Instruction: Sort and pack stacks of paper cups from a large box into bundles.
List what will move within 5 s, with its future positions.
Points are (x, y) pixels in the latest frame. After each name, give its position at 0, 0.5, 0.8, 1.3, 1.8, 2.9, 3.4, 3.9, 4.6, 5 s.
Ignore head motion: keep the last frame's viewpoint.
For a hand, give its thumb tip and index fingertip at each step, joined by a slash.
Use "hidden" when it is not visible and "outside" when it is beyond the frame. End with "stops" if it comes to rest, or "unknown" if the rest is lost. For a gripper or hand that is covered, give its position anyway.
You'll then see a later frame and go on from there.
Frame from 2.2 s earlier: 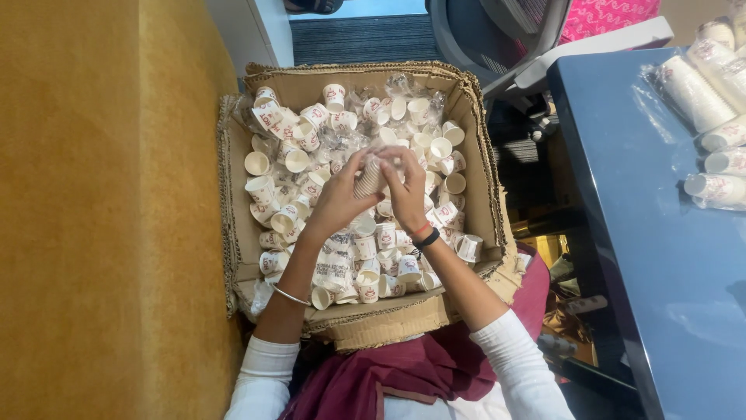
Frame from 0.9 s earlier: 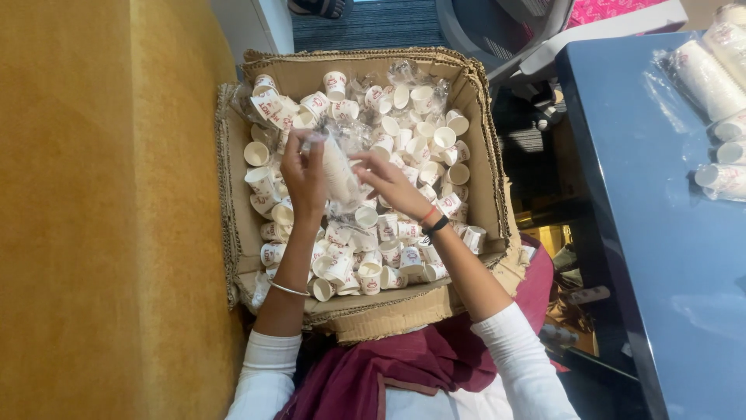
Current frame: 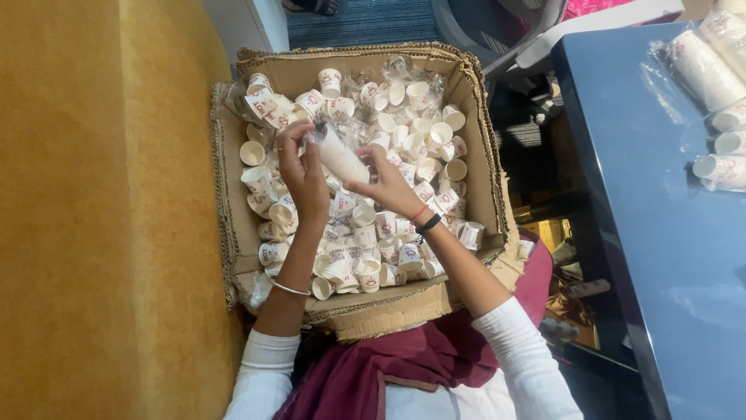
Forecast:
plastic-wrapped stack of paper cups: (339, 155) (339, 154) (326, 174) (311, 172) (312, 163) outside outside outside outside hidden
left hand: (312, 143)/(317, 130) (335, 142)/(311, 129) (314, 138)/(301, 150) (278, 132)/(275, 138) (263, 136)/(275, 135) (415, 207)/(421, 178) (410, 203)/(419, 182) (404, 196)/(404, 186) (338, 183)/(345, 179) (341, 181)/(346, 165)
right hand: (346, 187)/(357, 155) (346, 190)/(352, 155) (335, 212)/(336, 171) (334, 212)/(336, 179) (343, 197)/(348, 155) (721, 331)/outside outside (745, 379)/outside (430, 187)/(421, 164) (373, 188)/(377, 189)

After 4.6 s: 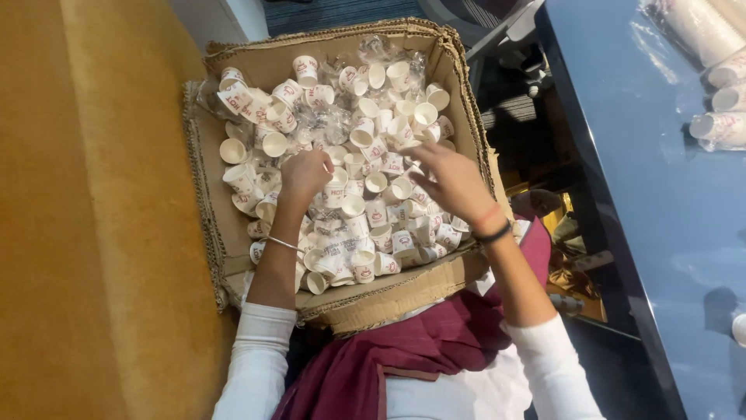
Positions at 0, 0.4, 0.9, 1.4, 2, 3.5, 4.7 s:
crushed paper cup: hidden hidden hidden (347, 109) (249, 77) (273, 99) (273, 99)
left hand: (323, 177)/(329, 173) (324, 175)/(329, 159) (311, 168)/(317, 162) (353, 135)/(343, 125) (262, 96)/(271, 103) (319, 168)/(314, 168) (356, 169)/(352, 154)
right hand: (410, 175)/(399, 153) (358, 180)/(362, 181) (376, 175)/(383, 176) (374, 114)/(373, 120) (365, 158)/(358, 131) (363, 183)/(346, 164) (358, 154)/(349, 117)

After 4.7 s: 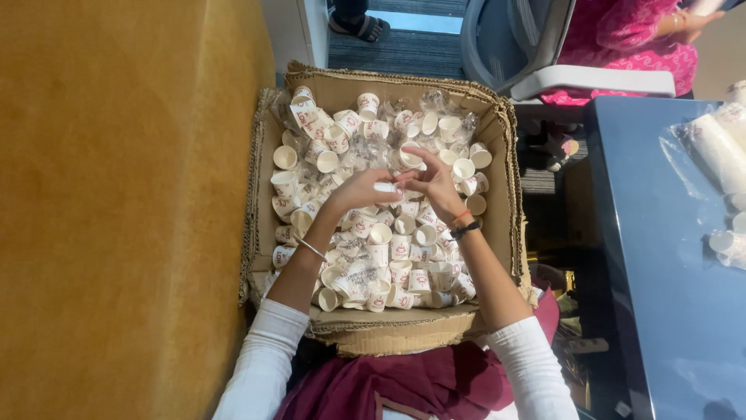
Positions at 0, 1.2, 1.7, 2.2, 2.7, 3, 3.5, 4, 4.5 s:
short stack of nested paper cups: (386, 187) (372, 160) (345, 149) (352, 153) (359, 156) (361, 156) (386, 178) (383, 175) (383, 173)
handful of white paper cups: hidden hidden hidden hidden hidden (390, 235) (433, 204) (426, 214) (413, 197)
left hand: (399, 196)/(396, 181) (389, 169)/(383, 160) (330, 128)/(353, 127) (339, 121)/(371, 138) (349, 127)/(375, 140) (355, 129)/(374, 143) (387, 162)/(387, 162) (383, 158)/(384, 159) (392, 163)/(393, 162)
right hand: (404, 183)/(404, 148) (392, 172)/(384, 159) (378, 237)/(362, 201) (375, 249)/(339, 217) (364, 252)/(347, 219) (376, 232)/(373, 224) (420, 188)/(416, 182) (411, 198)/(394, 154) (404, 197)/(415, 134)

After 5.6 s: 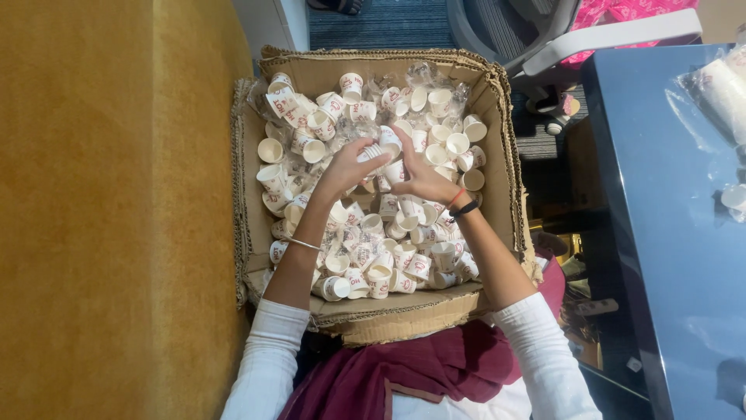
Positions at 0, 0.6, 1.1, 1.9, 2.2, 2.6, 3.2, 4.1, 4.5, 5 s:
short stack of nested paper cups: (373, 155) (372, 148) (363, 147) (378, 154) (378, 151) (379, 153) (371, 156) (382, 202) (387, 201) (380, 196)
handful of white paper cups: (395, 171) (390, 171) (397, 154) (401, 141) (394, 150) (400, 139) hidden hidden hidden hidden
left hand: (387, 156)/(383, 148) (383, 151)/(371, 136) (379, 145)/(361, 137) (390, 155)/(379, 144) (386, 150)/(376, 141) (390, 155)/(377, 140) (385, 152)/(374, 144) (391, 209)/(385, 186) (394, 210)/(388, 195) (388, 208)/(383, 188)
right hand: (393, 192)/(392, 125) (389, 195)/(382, 128) (405, 162)/(394, 137) (411, 152)/(399, 127) (406, 152)/(405, 117) (415, 142)/(410, 127) (413, 193)/(416, 163) (444, 242)/(434, 201) (445, 257)/(436, 238) (434, 228)/(431, 219)

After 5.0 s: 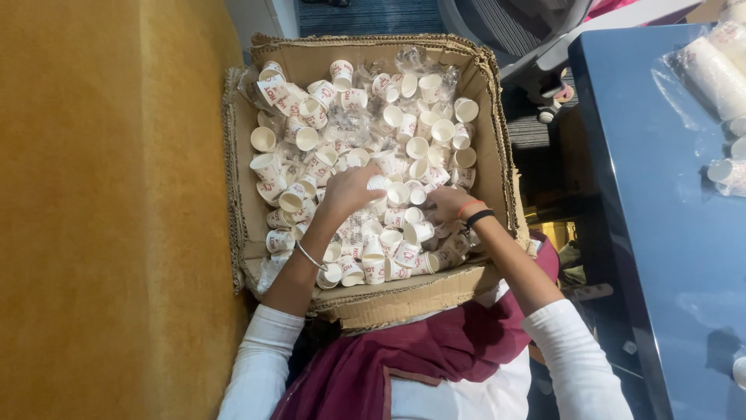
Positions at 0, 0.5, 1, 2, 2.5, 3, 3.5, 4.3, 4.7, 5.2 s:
short stack of nested paper cups: (375, 184) (384, 168) (405, 175) (414, 194) (373, 217) (356, 176) (340, 162) (337, 158) hidden hidden
few white printed paper cups: hidden (445, 198) (443, 213) hidden hidden hidden hidden hidden hidden hidden
left hand: (384, 195)/(378, 177) (391, 185)/(387, 153) (408, 191)/(412, 163) (425, 206)/(432, 172) (384, 228)/(381, 214) (366, 185)/(350, 170) (353, 169)/(339, 149) (344, 153)/(336, 141) stops
right hand: (430, 216)/(427, 208) (450, 201)/(433, 188) (444, 213)/(425, 207) (418, 192)/(424, 169) (423, 220)/(413, 193) (426, 228)/(413, 196) (431, 241)/(413, 209) (432, 239)/(429, 218) (442, 229)/(445, 201) (440, 213)/(436, 189)

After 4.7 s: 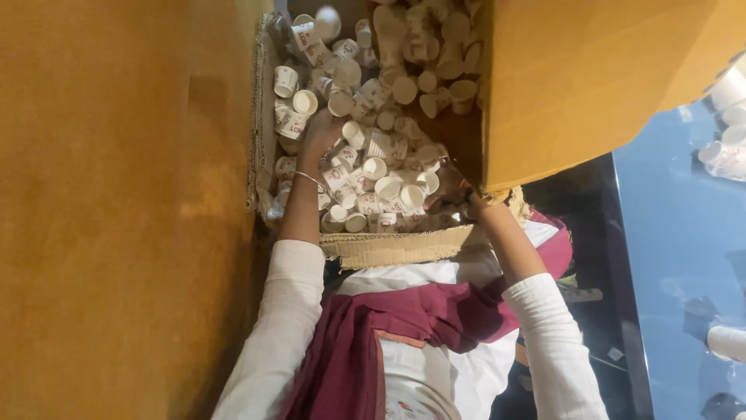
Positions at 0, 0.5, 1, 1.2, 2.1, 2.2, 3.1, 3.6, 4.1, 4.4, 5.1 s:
left hand: (347, 113)/(344, 108) (345, 119)/(342, 112) (345, 119)/(341, 113) (343, 117)/(338, 112) (354, 133)/(344, 115) (356, 134)/(345, 115) (354, 143)/(339, 133) (330, 147)/(320, 141) (333, 127)/(316, 105) (336, 130)/(323, 109) (339, 132)/(324, 109)
right hand: (435, 204)/(440, 181) (434, 191)/(432, 168) (428, 198)/(422, 187) (426, 202)/(419, 183) (433, 194)/(427, 174) (436, 198)/(431, 160) (428, 200)/(425, 185) (456, 194)/(455, 194) (366, 129)/(366, 88) (359, 118)/(359, 106) (364, 133)/(359, 127)

